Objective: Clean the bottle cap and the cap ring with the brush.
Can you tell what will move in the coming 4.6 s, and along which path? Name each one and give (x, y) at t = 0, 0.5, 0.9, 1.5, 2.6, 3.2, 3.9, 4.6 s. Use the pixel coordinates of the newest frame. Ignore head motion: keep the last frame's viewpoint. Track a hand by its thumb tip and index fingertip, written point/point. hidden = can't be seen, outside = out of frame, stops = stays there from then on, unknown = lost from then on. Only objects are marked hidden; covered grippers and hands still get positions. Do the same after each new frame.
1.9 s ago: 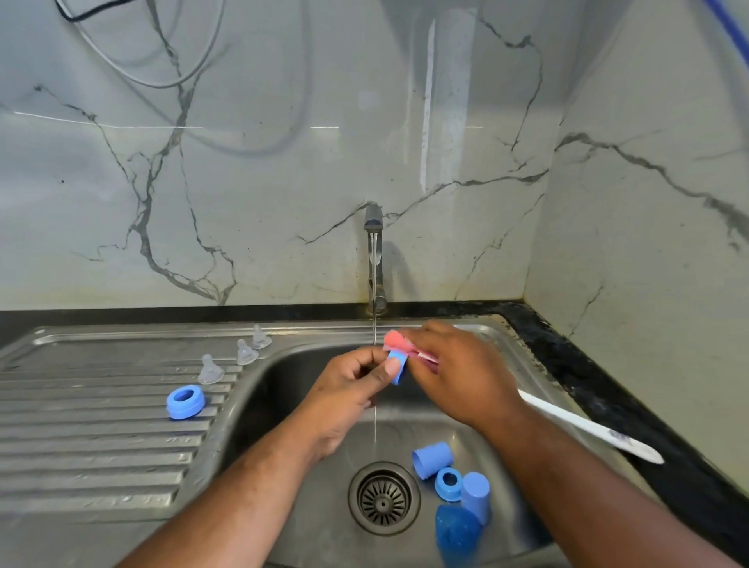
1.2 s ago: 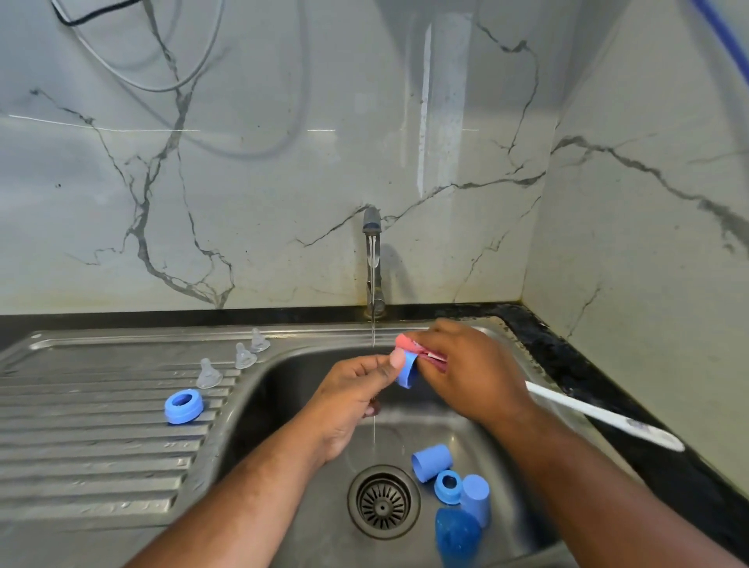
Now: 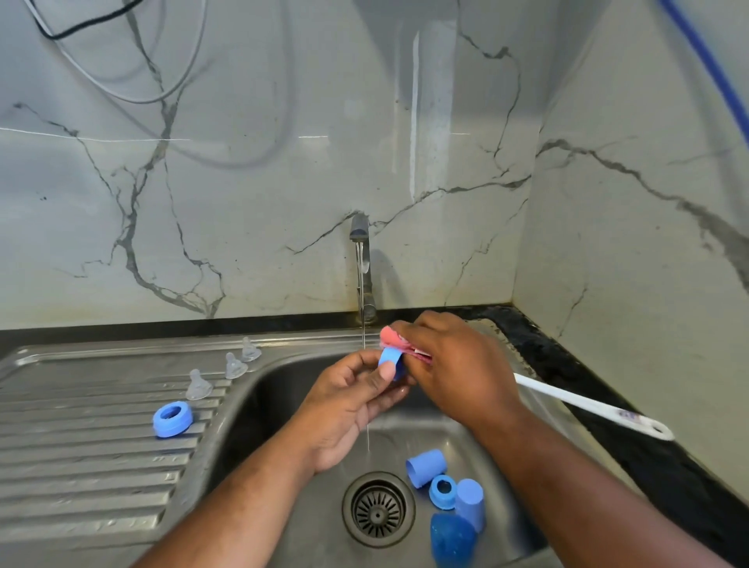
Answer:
white bottle brush with pink sponge head: (527, 382) (502, 386) (511, 394) (527, 400) (530, 436) (534, 439) stops
light blue bottle cap ring: (391, 360) (383, 364) (377, 366) (372, 366) (362, 380) (358, 377) (368, 384) (368, 373)
left hand: (391, 373)/(399, 357) (387, 382)/(376, 344) (388, 384)/(378, 342) (382, 376)/(374, 343) (358, 373)/(367, 383) (350, 374)/(363, 380) (362, 371)/(370, 380) (358, 364)/(371, 372)
right hand: (403, 357)/(390, 331) (378, 369)/(358, 348) (396, 357)/(374, 339) (411, 353)/(396, 339) (383, 386)/(378, 380) (385, 389)/(378, 391) (392, 384)/(384, 384) (384, 389)/(382, 391)

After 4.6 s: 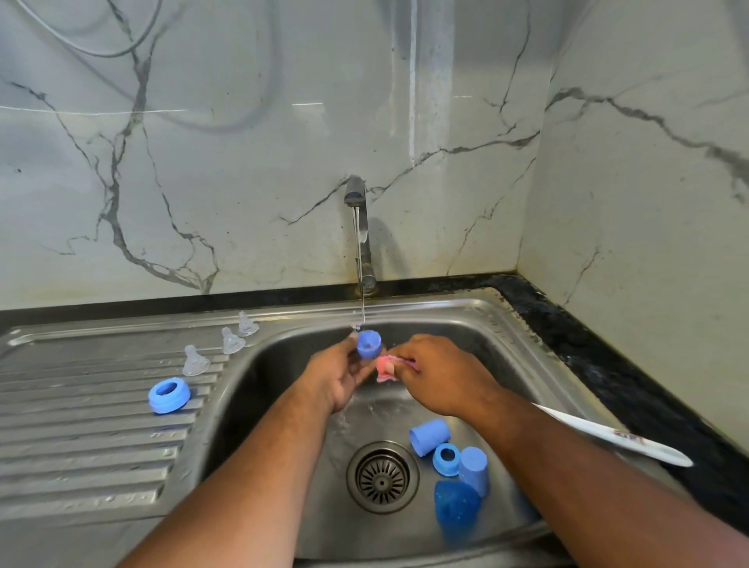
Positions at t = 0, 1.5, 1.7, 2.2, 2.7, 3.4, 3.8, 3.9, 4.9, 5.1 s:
white bottle brush with pink sponge head: (544, 410) (589, 451) (571, 425) (570, 397) (583, 415) (613, 440) (579, 423) (569, 420) (392, 340) (403, 339)
light blue bottle cap ring: (369, 344) (126, 445) stops
bright blue bottle cap ring: (446, 459) (446, 459) (446, 459) (446, 459) (451, 469) (371, 355) (365, 364) (361, 378) (374, 359) (377, 352)
left hand: (358, 336)/(372, 343) (162, 453)/(121, 411) (205, 414)/(187, 376) (437, 423)/(443, 413) (435, 475)/(440, 464) (372, 353)/(374, 361) (367, 346)/(372, 364) (362, 359)/(368, 375) (370, 333)/(390, 351) (369, 333)/(390, 351)
right hand: (385, 360)/(383, 362) (366, 374)/(359, 387) (379, 398)/(379, 385) (445, 327)/(450, 328) (432, 346)/(441, 340) (423, 348)/(430, 344) (389, 347)/(384, 328) (381, 347)/(370, 323) (381, 345)/(383, 351) (391, 342)/(402, 360)

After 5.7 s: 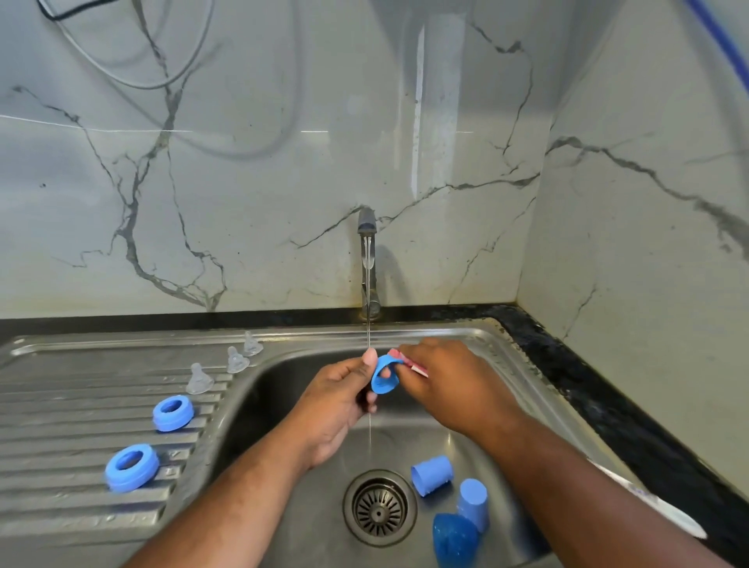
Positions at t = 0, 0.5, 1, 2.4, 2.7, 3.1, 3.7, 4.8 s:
white bottle brush with pink sponge head: (600, 468) (586, 457) (588, 457) (600, 463) (526, 416) (532, 416) (526, 417) (582, 435)
left hand: (377, 354)/(401, 369) (387, 364)/(398, 368) (382, 366)/(397, 373) (387, 362)/(404, 361) (390, 354)/(401, 372) (399, 359)/(408, 372) (399, 361)/(404, 371) (388, 375)/(399, 386)
right hand: (397, 362)/(399, 366) (400, 359)/(399, 365) (392, 359)/(386, 358) (405, 359)/(416, 380) (399, 363)/(385, 342) (404, 362)/(388, 341) (400, 362)/(388, 341) (398, 379)/(404, 385)

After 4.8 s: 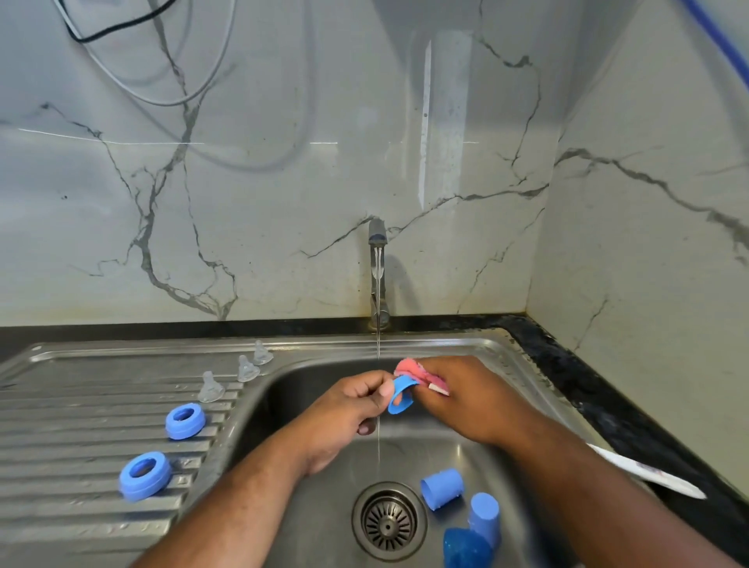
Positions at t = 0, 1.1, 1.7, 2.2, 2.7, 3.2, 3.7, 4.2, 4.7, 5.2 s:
white bottle brush with pink sponge head: (597, 450) (591, 452) (621, 466) (539, 411) (539, 411) (532, 415) (527, 407) (523, 397) (625, 487) (548, 434)
bright blue bottle cap ring: (401, 394) (409, 367) (382, 360) (396, 380) (403, 376) (389, 371) (393, 364) (378, 385) (392, 383) (395, 378)
left hand: (399, 386)/(410, 397) (400, 368)/(417, 366) (368, 356)/(389, 362) (407, 394)/(401, 364) (399, 373)/(401, 361) (388, 362)/(410, 375) (391, 366)/(400, 355) (378, 359)/(391, 404) (391, 363)/(398, 378) (391, 364)/(405, 374)
right hand: (408, 390)/(414, 396) (410, 367)/(435, 390) (421, 351)/(418, 359) (413, 364)/(403, 345) (411, 362)/(400, 349) (392, 380)/(387, 376) (400, 382)/(395, 362) (405, 385)/(382, 362) (402, 383)/(386, 379) (404, 394)/(397, 380)

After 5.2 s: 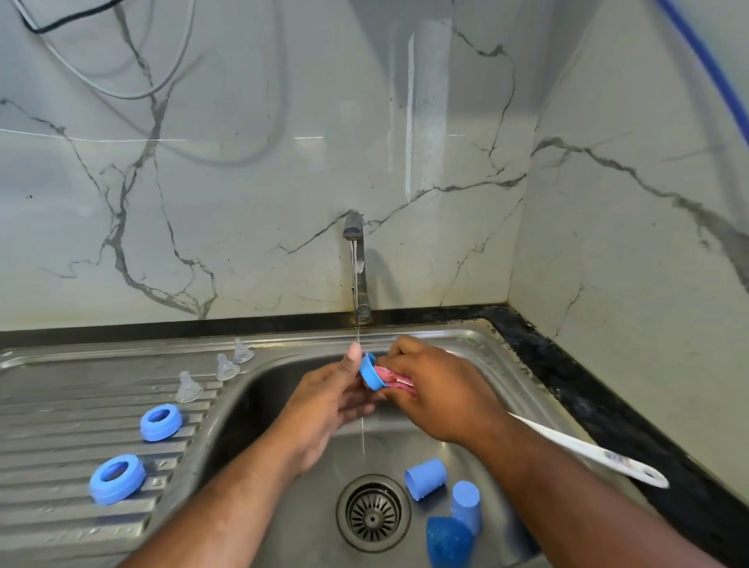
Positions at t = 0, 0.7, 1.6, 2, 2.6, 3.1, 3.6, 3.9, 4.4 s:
white bottle brush with pink sponge head: (521, 420) (523, 424) (565, 451) (563, 456) stops
bright blue bottle cap ring: (371, 371) (372, 373) (321, 382) (345, 384) (362, 385) (364, 381) (362, 391) (361, 383) (367, 390)
left hand: (366, 357)/(382, 367) (377, 363)/(384, 380) (328, 385)/(323, 380) (341, 383)/(342, 385) (354, 384)/(360, 387) (357, 378)/(363, 382) (354, 383)/(361, 385) (354, 390)/(363, 392) (359, 386)/(368, 388)
right hand: (380, 387)/(374, 373) (380, 386)/(372, 372) (391, 398)/(396, 390) (399, 409)/(405, 405) (391, 409)/(401, 394) (395, 412)/(400, 397) (391, 415)/(396, 400) (390, 417)/(395, 402) (386, 420)/(391, 403)

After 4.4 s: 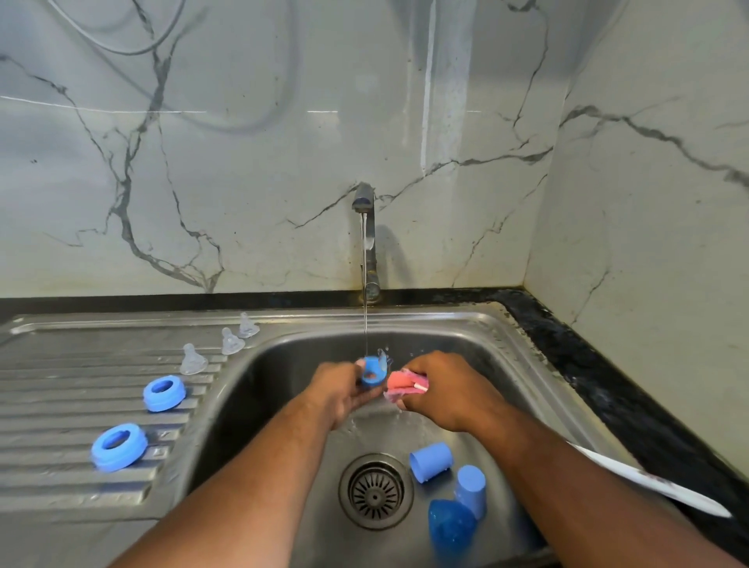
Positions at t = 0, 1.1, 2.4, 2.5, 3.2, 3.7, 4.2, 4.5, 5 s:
white bottle brush with pink sponge head: (577, 449) (565, 443) (478, 435) (489, 430) (544, 397) (545, 404) (549, 407) (545, 397) (499, 386)
bright blue bottle cap ring: (373, 370) (366, 364) (72, 521) stops
light blue bottle cap: (431, 461) (431, 461) (431, 461) (431, 461) (431, 461) (405, 425) (366, 375) (361, 348) (358, 366)
left hand: (366, 365)/(374, 368) (355, 353)/(367, 362) (88, 543)/(74, 478) (96, 514)/(74, 459) (438, 454)/(418, 425) (401, 439)/(384, 437) (368, 401)/(362, 379) (369, 371)/(366, 348) (385, 385)/(388, 365)
right hand: (391, 401)/(398, 384) (378, 391)/(379, 365) (324, 429)/(309, 390) (336, 418)/(321, 386) (413, 352)/(405, 330) (417, 352)/(413, 338) (417, 351)/(415, 332) (412, 334)/(409, 317) (370, 343)/(361, 317)

